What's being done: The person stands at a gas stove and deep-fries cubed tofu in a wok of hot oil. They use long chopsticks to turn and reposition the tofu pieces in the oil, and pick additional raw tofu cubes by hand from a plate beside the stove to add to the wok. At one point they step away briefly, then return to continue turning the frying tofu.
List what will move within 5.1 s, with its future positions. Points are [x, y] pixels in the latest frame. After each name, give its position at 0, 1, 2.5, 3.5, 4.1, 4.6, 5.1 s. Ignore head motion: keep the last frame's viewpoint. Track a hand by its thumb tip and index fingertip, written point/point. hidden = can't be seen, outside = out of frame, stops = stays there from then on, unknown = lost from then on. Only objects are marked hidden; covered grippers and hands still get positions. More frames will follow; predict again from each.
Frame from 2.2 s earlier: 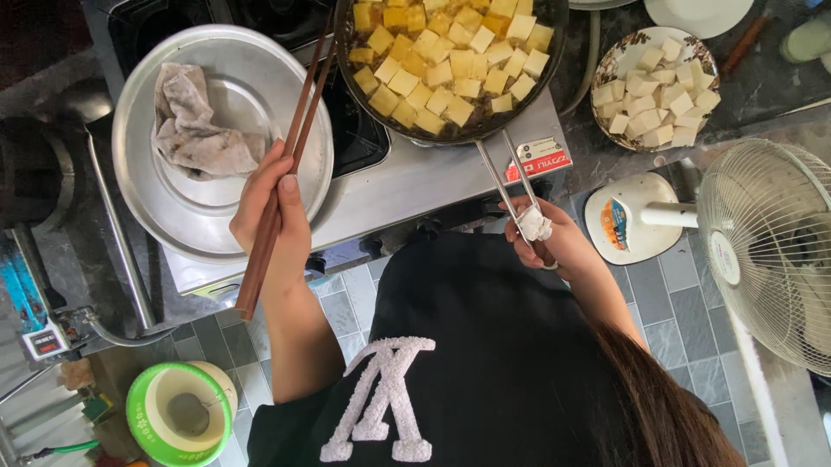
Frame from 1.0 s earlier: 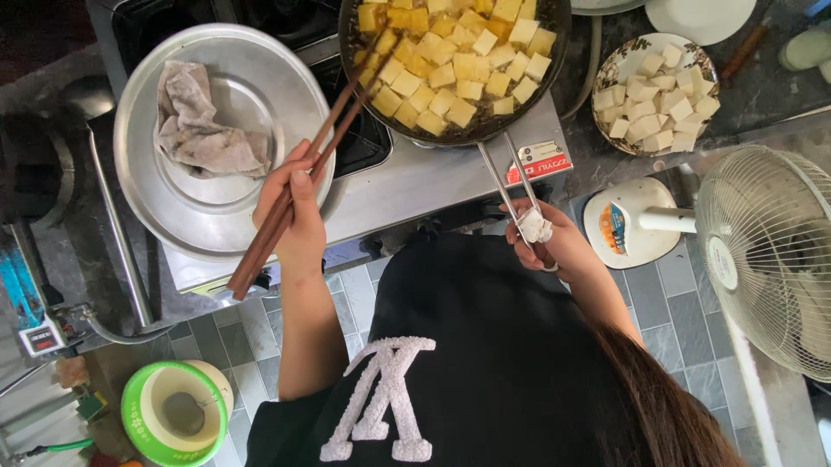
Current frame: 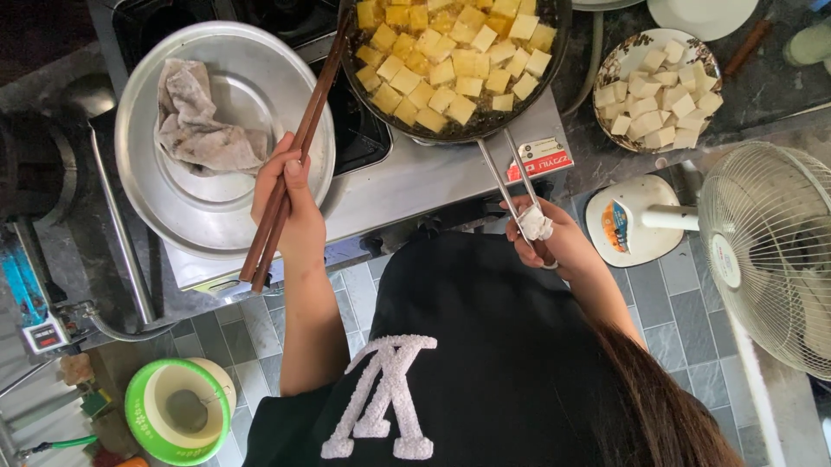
long wooden chopsticks: [299, 156] [306, 153] [345, 172] [271, 193] [287, 162] [268, 159] [298, 139]
left hand: [294, 162]/[298, 152] [308, 154]/[312, 147] [355, 164]/[353, 151] [264, 180]/[265, 164] [287, 145]/[287, 130] [257, 147]/[267, 140] [258, 154]/[272, 145]

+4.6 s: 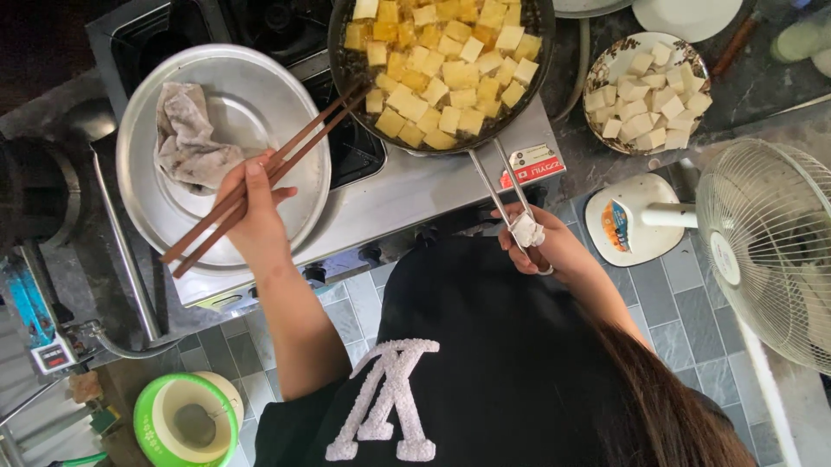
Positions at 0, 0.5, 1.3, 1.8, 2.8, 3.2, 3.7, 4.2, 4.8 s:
long wooden chopsticks: [266, 175] [295, 154] [315, 120] [323, 134] [306, 173] [325, 171] [260, 211] [252, 203] [237, 207]
crumpled white tissue: [527, 231] [526, 230] [527, 231] [525, 231] [531, 233] [528, 228] [648, 138] [612, 120] [611, 122]
left hand: [255, 164]/[265, 157] [256, 170]/[270, 161] [269, 142]/[285, 134] [293, 139]/[310, 135] [297, 162]/[299, 151] [323, 169]/[322, 157] [228, 218]/[248, 212] [211, 231]/[231, 224] [196, 240]/[214, 231]
right hand: [517, 221]/[497, 214] [516, 222]/[497, 216] [517, 221]/[497, 215] [516, 222]/[496, 215] [519, 220]/[499, 216] [520, 218]/[499, 212] [653, 151]/[657, 123] [621, 123]/[627, 83] [626, 112]/[636, 90]

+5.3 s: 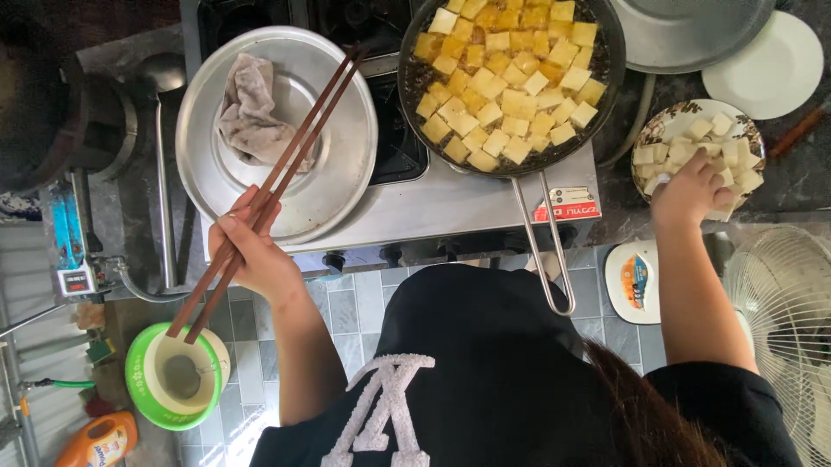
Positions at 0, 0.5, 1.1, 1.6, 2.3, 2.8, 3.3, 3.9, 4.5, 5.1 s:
long wooden chopsticks: [269, 195] [270, 195] [252, 214] [241, 247] [335, 182] [365, 186] [365, 197] [374, 197] [479, 226] [426, 200]
crumpled white tissue: [657, 184] [670, 189] [507, 46] [456, 49] [694, 248] [638, 259] [635, 263] [632, 268] [551, 262] [551, 260]
left hand: [225, 218]/[243, 214] [223, 217]/[241, 212] [207, 258]/[221, 248] [197, 298]/[215, 286] [323, 177]/[330, 168] [363, 184]/[364, 179] [363, 198]/[365, 192] [369, 198]/[377, 190] [487, 236]/[492, 225] [415, 201]/[418, 196]
right hand: [662, 185]/[707, 149] [675, 182]/[725, 147] [520, 57]/[525, 13] [469, 54]/[452, 26] [697, 244]/[684, 229] [647, 267]/[635, 234] [648, 274]/[639, 240] [641, 284]/[623, 244] [546, 250]/[546, 224] [545, 248]/[539, 230]

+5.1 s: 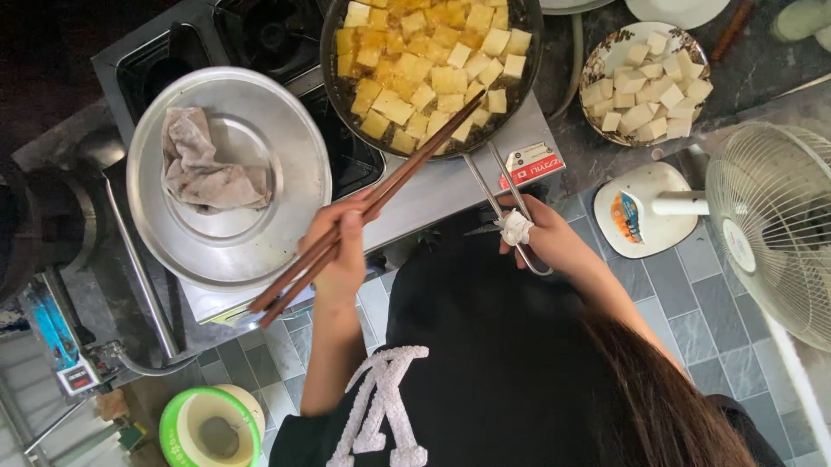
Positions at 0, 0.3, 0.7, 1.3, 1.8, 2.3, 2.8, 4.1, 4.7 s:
long wooden chopsticks: [370, 208] [383, 213] [455, 195] [398, 205] [424, 192] [427, 179] [381, 195] [420, 186] [543, 186]
crumpled white tissue: [515, 228] [515, 230] [513, 229] [513, 229] [512, 229] [511, 228] [510, 228] [509, 226] [701, 272]
left hand: [359, 213]/[363, 206] [388, 204]/[391, 199] [465, 218]/[464, 204] [394, 213]/[398, 203] [412, 187]/[421, 180] [405, 198]/[416, 186] [364, 214]/[373, 204] [387, 233]/[391, 216] [493, 272]/[484, 247]
right hand: [505, 219]/[497, 202] [504, 220]/[495, 205] [503, 219]/[495, 208] [503, 218]/[493, 207] [503, 219]/[492, 212] [500, 219]/[491, 212] [501, 219]/[491, 211] [506, 228]/[495, 215] [716, 287]/[707, 254]

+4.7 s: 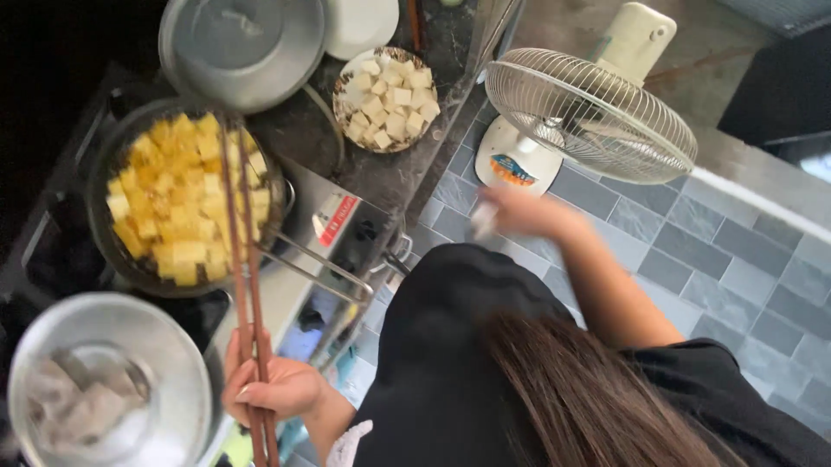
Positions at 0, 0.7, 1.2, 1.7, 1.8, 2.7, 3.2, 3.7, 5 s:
long wooden chopsticks: [249, 292] [284, 363] [238, 388] [198, 409] [172, 397] [177, 408] [208, 358] [214, 320] [223, 352]
crumpled white tissue: [483, 219] [591, 53] [662, 112] [583, 156] [565, 166] [357, 283] [350, 306] stops
white pedestal fan: [584, 114] [548, 104] [565, 103] [562, 112] stops
left hand: [240, 391]/[246, 367] [362, 451]/[331, 436] unknown
right hand: [500, 222]/[477, 203] [604, 56]/[593, 61] [652, 112]/[645, 107] [556, 255]/[550, 259] [551, 253]/[547, 259] [340, 286]/[332, 301] [336, 313]/[333, 322] [340, 314]/[335, 322] [333, 317]/[331, 321]

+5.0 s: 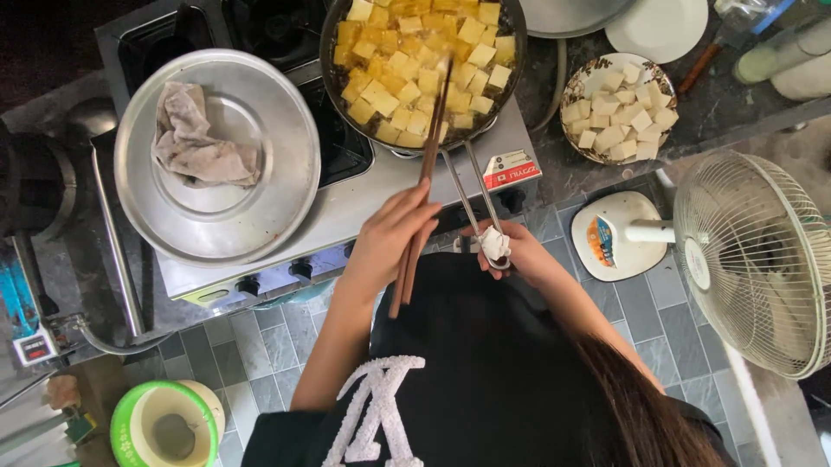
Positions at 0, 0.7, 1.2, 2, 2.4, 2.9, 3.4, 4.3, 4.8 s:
long wooden chopsticks: [423, 188] [341, 196] [343, 209] [356, 213] [359, 205] [297, 217] [326, 153] [316, 92] [303, 126]
left hand: [433, 224]/[434, 205] [349, 175]/[353, 171] [349, 204]/[349, 197] [356, 210]/[358, 206] [345, 201]/[357, 198] [294, 193]/[305, 189] [338, 146]/[334, 141] [299, 88]/[307, 77] [289, 119]/[296, 108]

